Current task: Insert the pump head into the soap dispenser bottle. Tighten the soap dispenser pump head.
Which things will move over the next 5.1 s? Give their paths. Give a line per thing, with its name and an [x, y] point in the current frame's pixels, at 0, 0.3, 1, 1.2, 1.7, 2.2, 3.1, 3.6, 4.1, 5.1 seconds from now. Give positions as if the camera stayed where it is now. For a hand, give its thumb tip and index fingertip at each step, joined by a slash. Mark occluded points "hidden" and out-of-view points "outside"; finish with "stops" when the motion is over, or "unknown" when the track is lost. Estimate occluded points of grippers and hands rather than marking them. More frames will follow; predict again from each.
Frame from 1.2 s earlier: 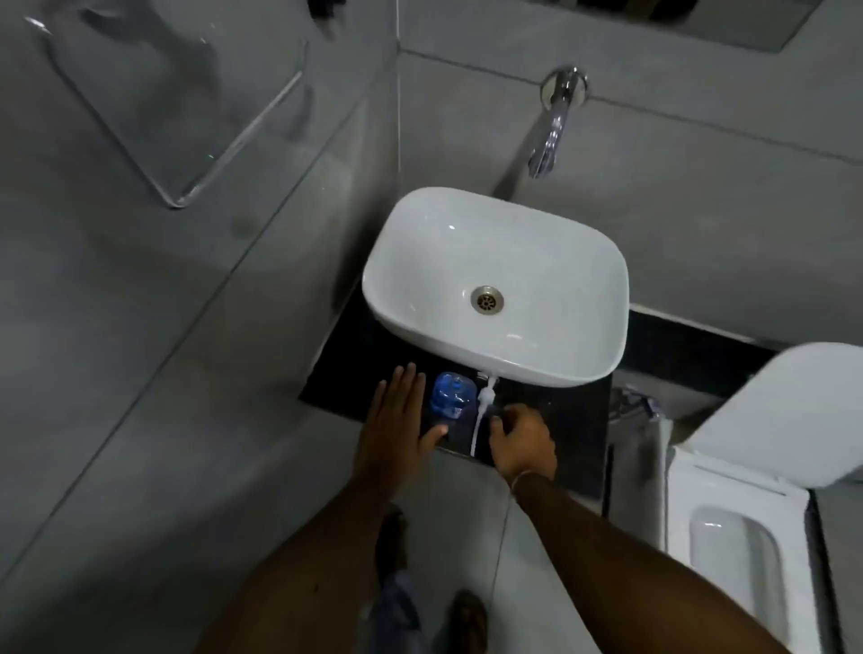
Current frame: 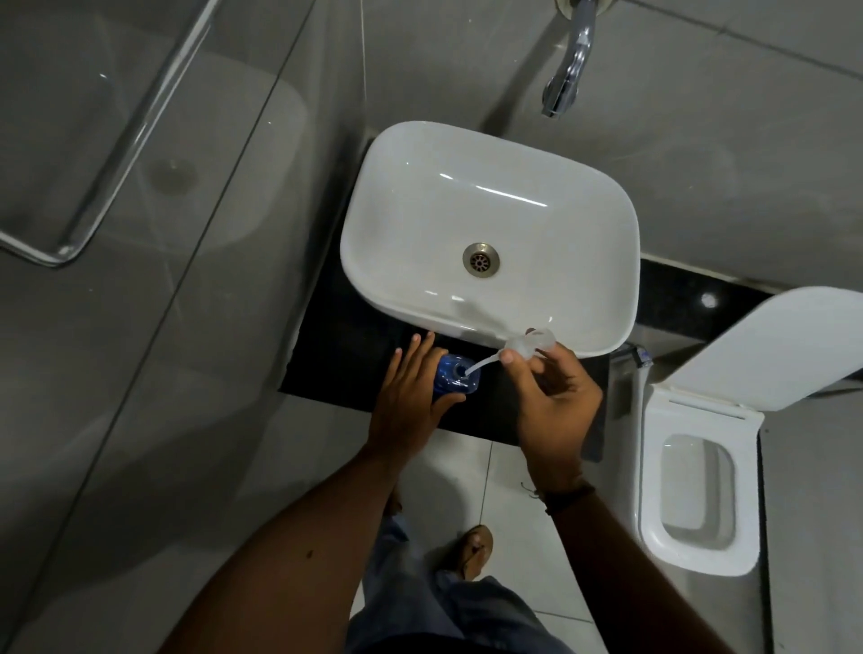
white pump head with tube: [519, 348] [481, 359] [465, 367] [462, 371] [465, 365] [466, 365] [465, 371] [467, 372] [465, 374] [352, 334]
blue soap dispenser bottle: [456, 376] [451, 377] [454, 375] [453, 376] [454, 378] [450, 376] [450, 378] [450, 376] [454, 378] [351, 341]
left hand: [461, 391]/[439, 349] [461, 391]/[439, 350] [460, 390]/[440, 351] [459, 388]/[439, 352] [458, 387]/[438, 353] [457, 387]/[437, 353] [459, 388]/[437, 352] [457, 387]/[438, 352] [458, 395]/[438, 355] [353, 346]/[332, 319]
right hand: [509, 357]/[522, 337] [473, 370]/[484, 347] [456, 380]/[455, 364] [455, 380]/[456, 364] [438, 406]/[461, 371] [448, 384]/[459, 366] [457, 373]/[467, 343] [456, 365]/[466, 369] [477, 417]/[479, 362] [370, 359]/[369, 325]

